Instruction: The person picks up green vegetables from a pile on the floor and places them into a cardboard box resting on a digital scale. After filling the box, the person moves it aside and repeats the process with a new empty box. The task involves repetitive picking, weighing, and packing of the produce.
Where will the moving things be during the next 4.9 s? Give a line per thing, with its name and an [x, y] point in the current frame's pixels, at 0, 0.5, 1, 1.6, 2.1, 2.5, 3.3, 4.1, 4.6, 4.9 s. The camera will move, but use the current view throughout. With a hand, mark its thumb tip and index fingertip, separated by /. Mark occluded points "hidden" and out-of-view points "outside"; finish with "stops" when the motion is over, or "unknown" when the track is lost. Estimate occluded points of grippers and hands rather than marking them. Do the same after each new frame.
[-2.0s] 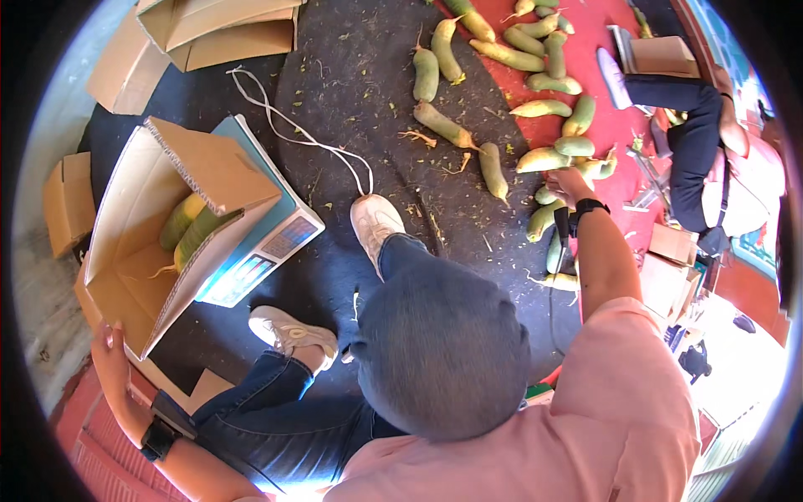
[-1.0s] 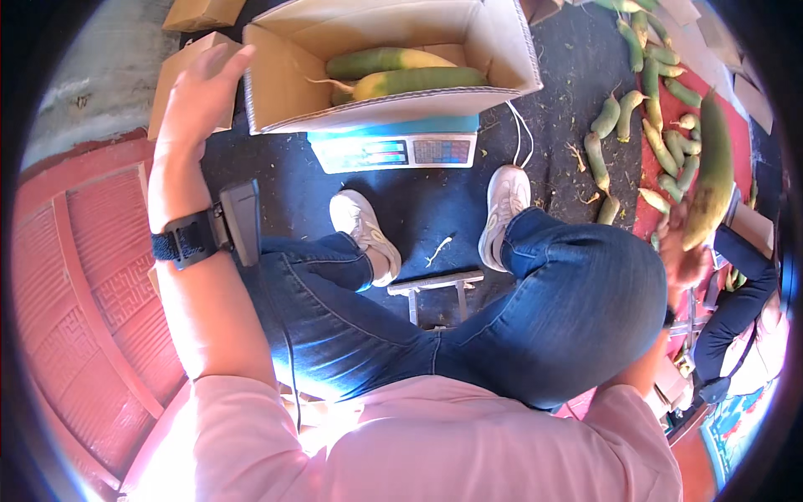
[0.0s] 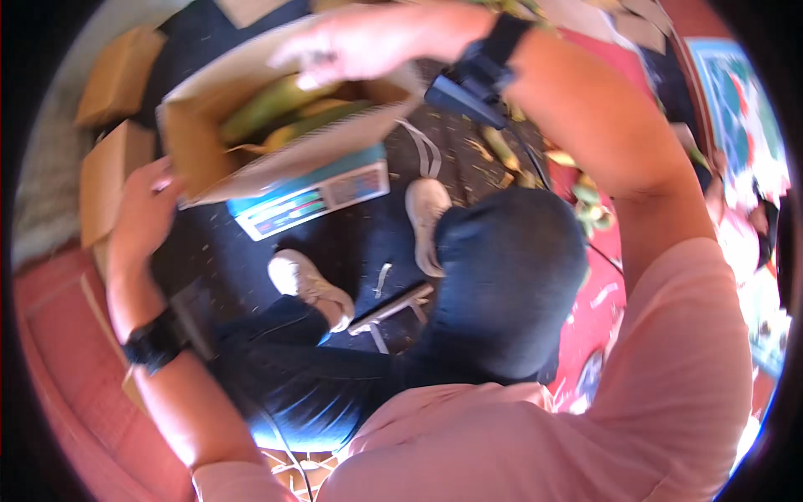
open cardboard box: [286, 110] [286, 110] [286, 110] [286, 110] [286, 110] [286, 110] [299, 122] [299, 99] [303, 98] [304, 110]
long green radish with yellow end: hidden [576, 257] [576, 257] [568, 242] [581, 228] [582, 115] [270, 94] [282, 133] [295, 132] [295, 132]
thick green radish: [551, 247] [551, 247] [557, 252] [565, 236] [560, 240] [599, 68] hidden hidden [278, 101] [270, 112]
left hand: [182, 174]/[180, 157] [221, 93]/[219, 48] [445, 172]/[451, 164] [404, 200]/[408, 191] [317, 141]/[337, 112] [150, 144]/[134, 125] [177, 170]/[179, 178] [196, 170]/[184, 159] [200, 165]/[186, 154] [195, 162]/[180, 153]
right hand: [327, 74]/[308, 53] [587, 235]/[591, 229] [536, 247]/[542, 259] [585, 226]/[574, 227] [571, 223]/[566, 225] [584, 160]/[588, 112] [316, 99]/[301, 62] [329, 122]/[278, 108] [348, 77]/[348, 73] [315, 94]/[328, 86]

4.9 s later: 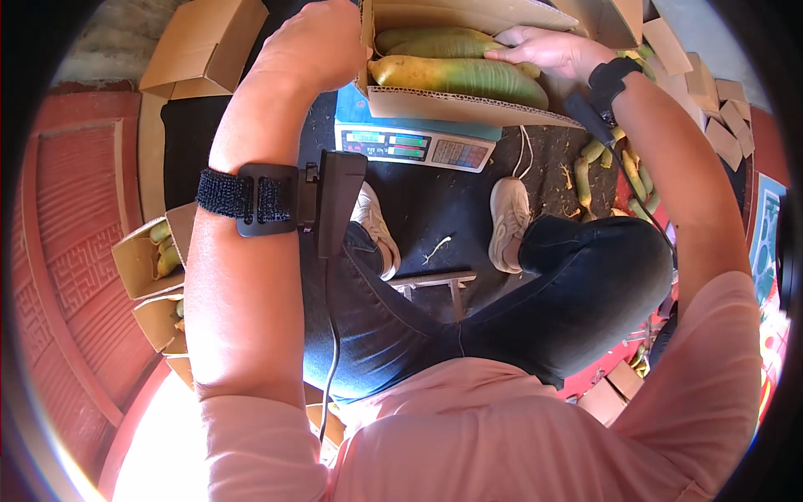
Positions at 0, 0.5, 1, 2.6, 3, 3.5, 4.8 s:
thick green radish: [439, 46] [459, 44] [478, 55] [648, 44] [583, 224] [594, 205] [594, 205]
green and white radish with long root: [626, 259] [626, 259] [626, 259] [626, 259] [626, 259] [626, 259] [535, 34]
left hand: [360, 44]/[340, 29] [361, 39]/[344, 25] outside [417, 123]/[421, 73] [409, 104]/[415, 56] [397, 100]/[412, 51] [353, 42]/[334, 44]
right hand: [488, 56]/[490, 55] [493, 51]/[477, 19] [679, 141]/[678, 113] [672, 100]/[657, 52] [568, 227]/[578, 232] [597, 229]/[610, 238] [596, 91]/[581, 29]

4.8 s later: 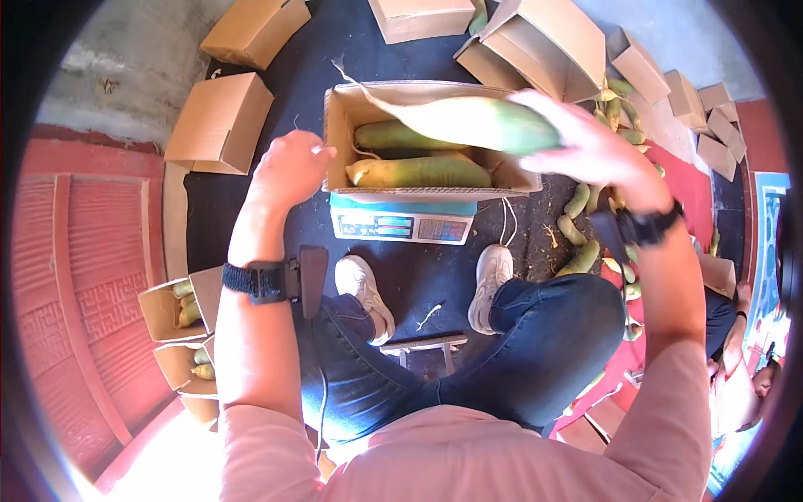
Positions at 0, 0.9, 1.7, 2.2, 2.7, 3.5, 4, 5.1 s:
open cardboard box: [429, 141] [435, 141] [426, 154] [435, 155] [435, 155] [434, 142] [352, 202] [302, 402]
green and yellow tapered radish: [401, 136] [401, 136] hidden hidden hidden hidden [333, 178] hidden
long green radish with yellow end: [420, 173] [420, 173] [420, 173] [420, 173] [420, 173] [435, 155] [387, 212] [340, 380]
green and white radish with long root: [470, 123] [433, 143] [407, 143] [429, 138] [429, 138] [436, 139] [354, 189] [305, 376]
left hand: [327, 151]/[315, 149] [332, 153]/[323, 147] [332, 142]/[317, 137] [310, 133]/[290, 116] [307, 150]/[288, 133] [348, 116]/[316, 114] [300, 262]/[302, 263] [304, 432]/[307, 431]
right hand: [529, 165]/[513, 105] [453, 148]/[438, 118] [456, 138]/[427, 117] [601, 134]/[592, 89] [621, 205]/[613, 168] [538, 132]/[550, 125] [474, 149]/[462, 131] [324, 337]/[323, 337]

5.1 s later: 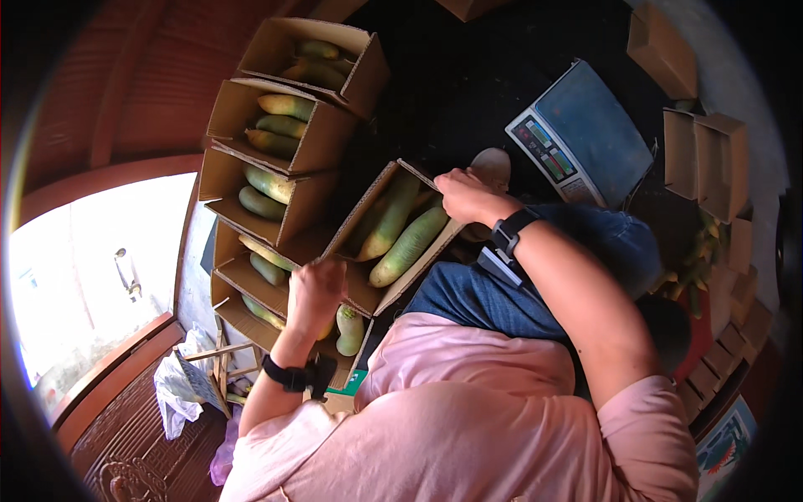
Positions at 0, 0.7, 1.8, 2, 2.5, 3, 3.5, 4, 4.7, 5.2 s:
open cardboard box: [391, 236] [346, 238] [396, 195] [396, 195] [396, 195] hidden hidden hidden hidden hidden
open cardboard box: outside outside outside outside [664, 129] [662, 145] [662, 145] [652, 137] [648, 141] [640, 133]
thick green radish: [626, 309] [626, 309] [626, 309] [626, 309] [626, 309] [626, 309] [622, 313] [753, 249] [586, 141] [599, 144]
left hand: [348, 272]/[350, 273] [393, 200]/[393, 190] outside outside [606, 100]/[608, 103] [659, 102]/[665, 95] [620, 49]/[601, 17] [615, 66]/[610, 56] [620, 82]/[617, 70] [615, 73]/[624, 68]
right hand: [450, 194]/[443, 193] [682, 140]/[683, 107] [713, 217]/[725, 188] [738, 226]/[753, 208] [738, 381]/[748, 377] [601, 345]/[606, 345] [612, 305]/[616, 320] [748, 261]/[761, 242] [594, 159]/[585, 127] [646, 123]/[640, 116]

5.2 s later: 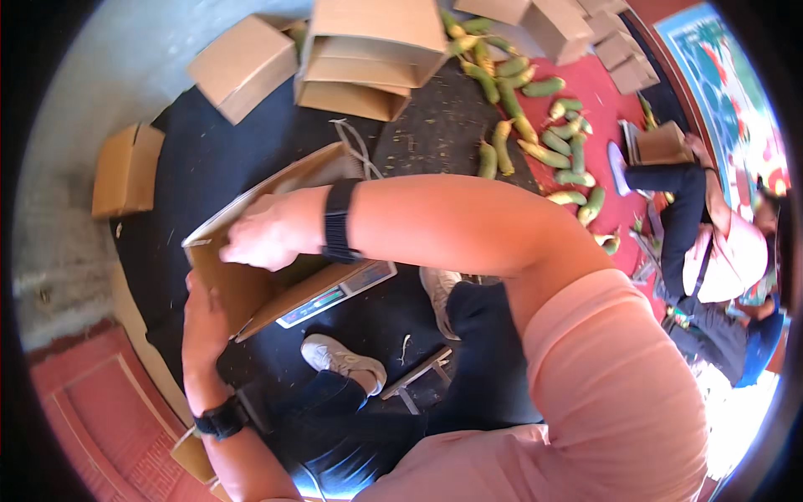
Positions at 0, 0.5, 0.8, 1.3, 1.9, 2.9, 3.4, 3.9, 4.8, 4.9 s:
open cardboard box: [279, 245] [288, 248] [288, 248] [288, 248] [288, 248] [302, 230] [281, 237] stops
long curved green radish: [516, 110] [516, 110] [515, 112] [532, 211] [525, 205] [278, 237] [298, 231] stops
slender green radish: [575, 300] [575, 300] [575, 300] [575, 300] [575, 300] [575, 300] [575, 300] [575, 300] [553, 264] [549, 262]
left hand: [209, 290]/[203, 261] [187, 282]/[191, 286] [176, 276]/[178, 289] [180, 275]/[178, 281] [197, 273]/[192, 273] [213, 283]/[212, 268] [196, 285]/[191, 262] [158, 268]/[156, 256] [130, 301]/[127, 291] [129, 307]/[124, 295]
right hand: [261, 253]/[256, 251] [530, 162]/[539, 157] [527, 144]/[524, 149] [537, 258]/[539, 252] [517, 223]/[522, 222] [308, 219]/[302, 200] [417, 113]/[385, 88] [572, 302]/[570, 300] [558, 242]/[572, 253] [555, 234]/[568, 252]

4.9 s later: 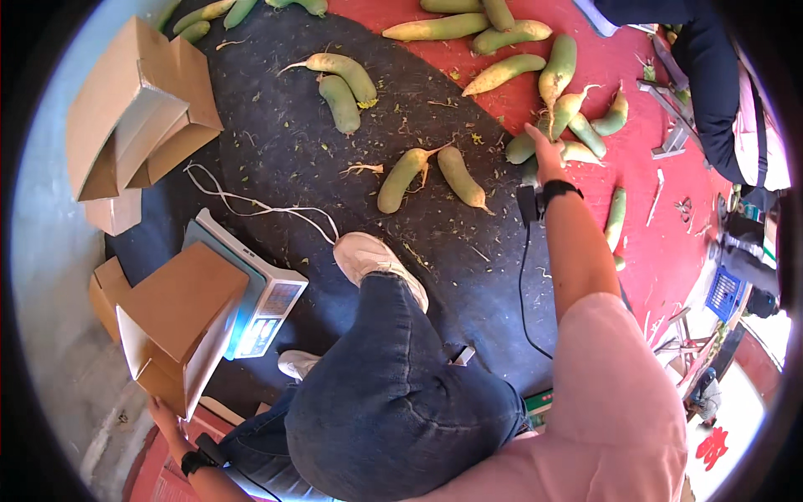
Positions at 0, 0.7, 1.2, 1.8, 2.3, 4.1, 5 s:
slender green radish: [532, 169] [547, 225] [150, 379] [205, 321] [201, 324] hidden hidden
green radish with pale pointed root: [546, 128] [506, 187] [108, 419] [164, 361] [167, 362] hidden hidden
left hand: [155, 394]/[151, 386] [161, 382]/[158, 371] [163, 379]/[160, 368] [168, 380]/[161, 368] [170, 386]/[165, 375] [138, 375]/[127, 374] [128, 404]/[124, 400]
right hand: [527, 127]/[563, 142] [535, 222]/[547, 184] [148, 351]/[122, 366] [200, 311]/[189, 297] [194, 309]/[185, 284] [515, 110]/[526, 89] [533, 93]/[536, 100]

